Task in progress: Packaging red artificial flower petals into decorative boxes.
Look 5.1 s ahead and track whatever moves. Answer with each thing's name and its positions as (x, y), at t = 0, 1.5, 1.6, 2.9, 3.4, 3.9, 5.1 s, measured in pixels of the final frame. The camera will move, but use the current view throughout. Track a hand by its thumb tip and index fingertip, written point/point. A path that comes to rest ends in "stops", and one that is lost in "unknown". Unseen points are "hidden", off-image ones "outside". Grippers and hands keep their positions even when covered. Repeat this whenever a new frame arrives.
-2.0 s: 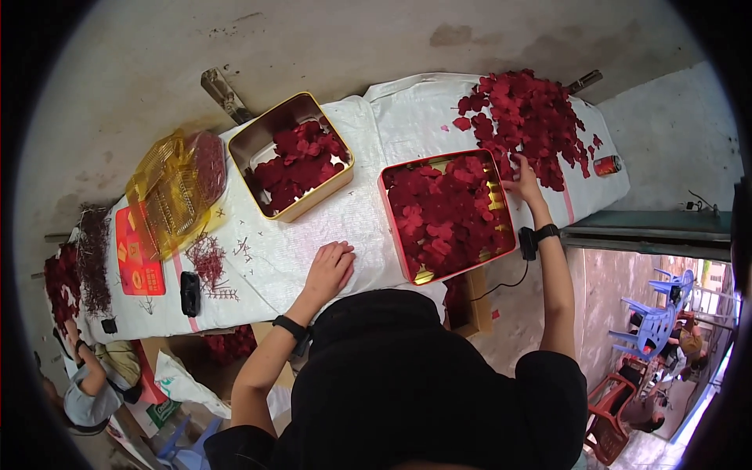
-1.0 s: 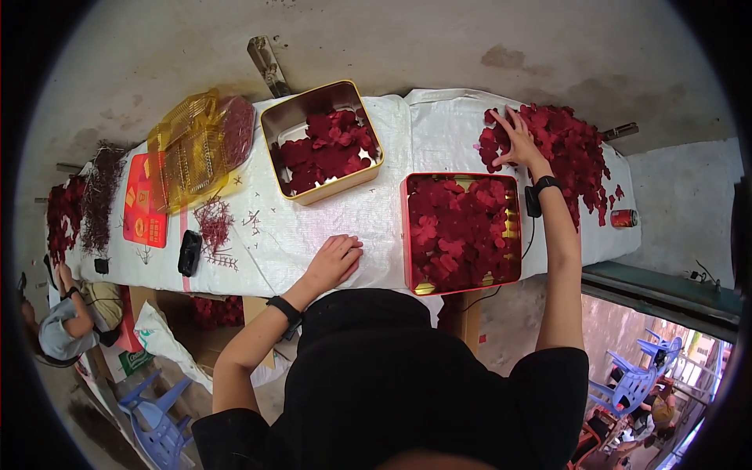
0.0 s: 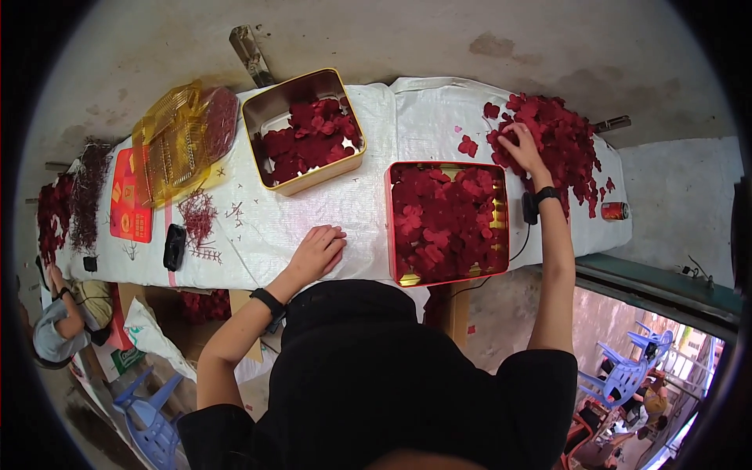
small bunch of red petals: hidden hidden hidden (501, 157) (500, 143) (488, 136) (311, 124)
right hand: (504, 139)/(510, 130) (517, 148)/(517, 134) (521, 143)/(522, 129) (509, 162)/(504, 143) (500, 143)/(496, 128) (487, 133)/(484, 120) (315, 94)/(308, 73)

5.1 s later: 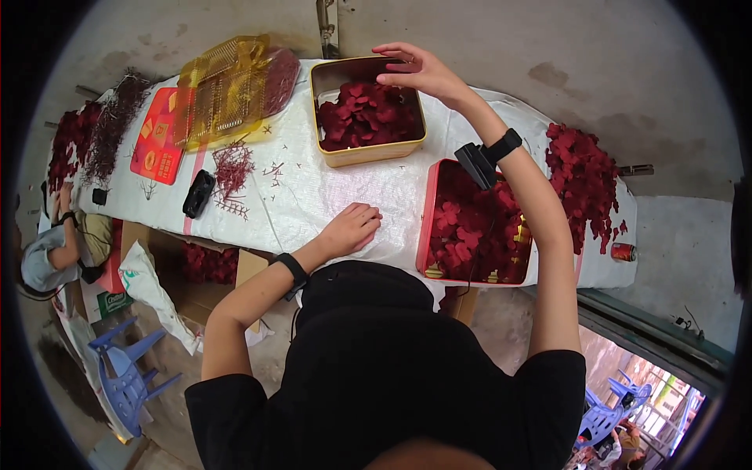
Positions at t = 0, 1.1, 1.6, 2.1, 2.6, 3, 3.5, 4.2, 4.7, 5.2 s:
bunch of red petals: hidden hidden hidden hidden hidden (596, 160) (592, 167) (619, 155) (533, 79) (360, 98)
left hand: (373, 232)/(377, 225) (340, 233)/(345, 224) (311, 237)/(320, 229) (268, 249)/(274, 236) (272, 244)/(280, 232) (301, 243)/(312, 231) (313, 244)/(323, 232) (341, 235)/(348, 225) (367, 235)/(376, 223) (382, 240)/(391, 228)
right hand: (382, 76)/(378, 55) (604, 190)/(612, 206) (599, 221)/(610, 228) (613, 217)/(624, 227) (615, 199)/(610, 198) (591, 160)/(605, 156) (593, 169)/(602, 166) (624, 154)/(627, 148) (525, 64)/(521, 56) (368, 92)/(366, 75)

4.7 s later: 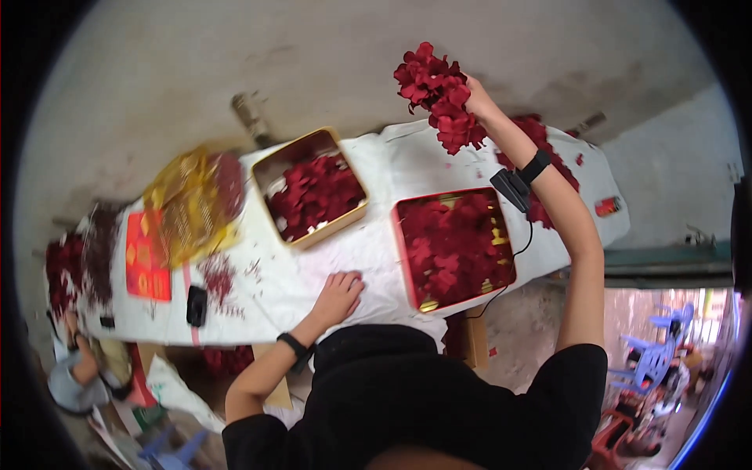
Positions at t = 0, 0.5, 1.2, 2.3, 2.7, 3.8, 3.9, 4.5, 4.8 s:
bunch of red petals: (439, 94) (297, 183) (315, 201) hidden hidden hidden hidden hidden hidden
left hand: (355, 301)/(357, 288) (369, 300)/(372, 287) (371, 309)/(374, 294) (339, 301)/(344, 291) (316, 311)/(322, 301) (288, 329)/(296, 317) (293, 328)/(300, 316) (313, 313)/(319, 301) (319, 311)/(326, 299)
right hand: (425, 84)/(419, 78) (301, 175)/(293, 160) (325, 236)/(294, 215) (371, 170)/(356, 149) (554, 178)/(566, 175) (561, 167)/(554, 164) (555, 174)/(548, 170) (525, 200)/(541, 189) (499, 202)/(530, 189)

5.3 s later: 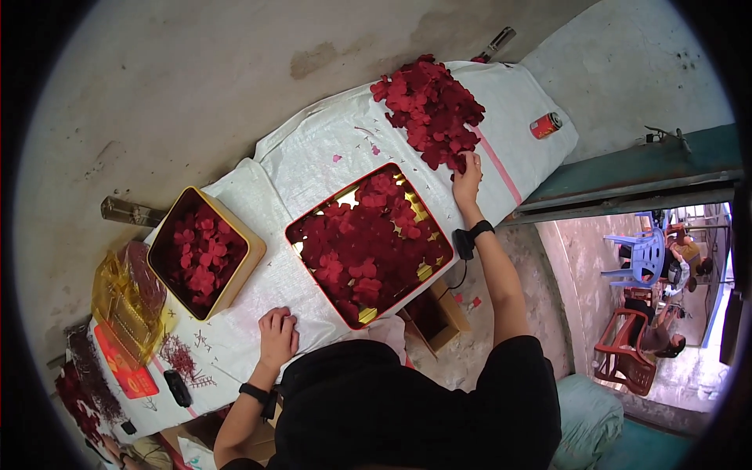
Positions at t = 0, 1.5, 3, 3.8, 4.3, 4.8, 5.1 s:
small bunch of red petals: (459, 164) (214, 247) hidden hidden hidden hidden hidden
bunch of red petals: hidden hidden (418, 90) (460, 58) (436, 66) (218, 170) (221, 236)
left hand: (293, 331)/(293, 319) (325, 315)/(323, 301) (301, 340)/(300, 327) (303, 331)/(302, 319) (313, 323)/(312, 309) (318, 314)/(319, 301) (319, 313)/(318, 303)
right hand: (457, 166)/(461, 153) (239, 251)/(213, 245) (394, 100)/(427, 68) (458, 61)/(472, 44) (435, 65)/(446, 51) (215, 175)/(207, 155) (226, 233)/(201, 228)

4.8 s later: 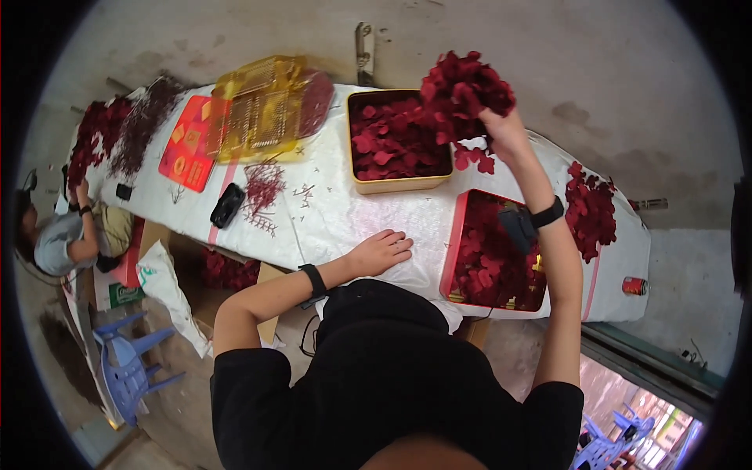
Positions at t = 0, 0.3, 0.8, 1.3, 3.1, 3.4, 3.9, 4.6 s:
bunch of red petals: (465, 96) (395, 136) (400, 130) (394, 133) hidden hidden hidden hidden
left hand: (393, 260)/(406, 251) (401, 259)/(408, 251) (407, 235)/(414, 230) (381, 216)/(410, 209) (412, 172)/(412, 119) (389, 163)/(396, 100) (395, 173)/(393, 114) (395, 173)/(391, 150)
right hand: (464, 96)/(464, 79) (401, 138)/(387, 115) (402, 157)/(380, 127) (415, 155)/(387, 100) (431, 137)/(432, 95) (417, 150)/(415, 88) (401, 180)/(395, 118) (393, 209)/(393, 155)

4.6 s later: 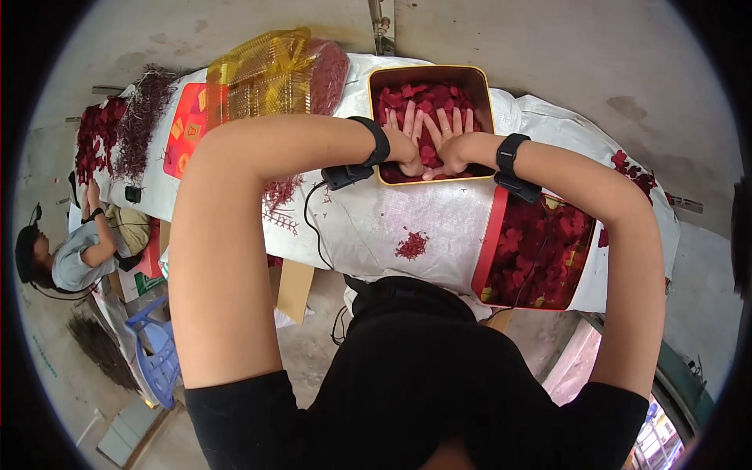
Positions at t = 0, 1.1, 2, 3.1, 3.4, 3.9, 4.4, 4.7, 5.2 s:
left hand: (427, 138)/(422, 113) (431, 122)/(414, 65) (417, 111)/(420, 91) (422, 131)/(426, 86) (412, 133)/(415, 84) (398, 144)/(400, 90) unknown
right hand: (425, 181)/(424, 120) (445, 116)/(433, 63) (416, 136)/(415, 94) (625, 155)/(644, 154) (640, 191)/(654, 202) (647, 180)/(648, 189) (631, 160)/(638, 156) (615, 160)/(625, 150) (616, 194)/(619, 171)

